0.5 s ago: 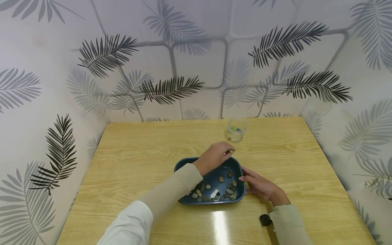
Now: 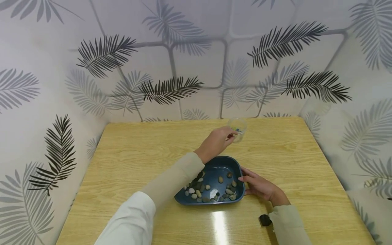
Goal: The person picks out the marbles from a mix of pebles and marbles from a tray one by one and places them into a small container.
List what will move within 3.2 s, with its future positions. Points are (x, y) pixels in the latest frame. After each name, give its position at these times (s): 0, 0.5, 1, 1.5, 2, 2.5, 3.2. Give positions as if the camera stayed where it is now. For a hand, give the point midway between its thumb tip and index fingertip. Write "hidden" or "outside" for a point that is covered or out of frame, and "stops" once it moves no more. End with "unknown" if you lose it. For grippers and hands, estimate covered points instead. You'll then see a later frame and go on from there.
left hand: (235, 135) (238, 130) (236, 127) (236, 128) (235, 129) (233, 128) (211, 122)

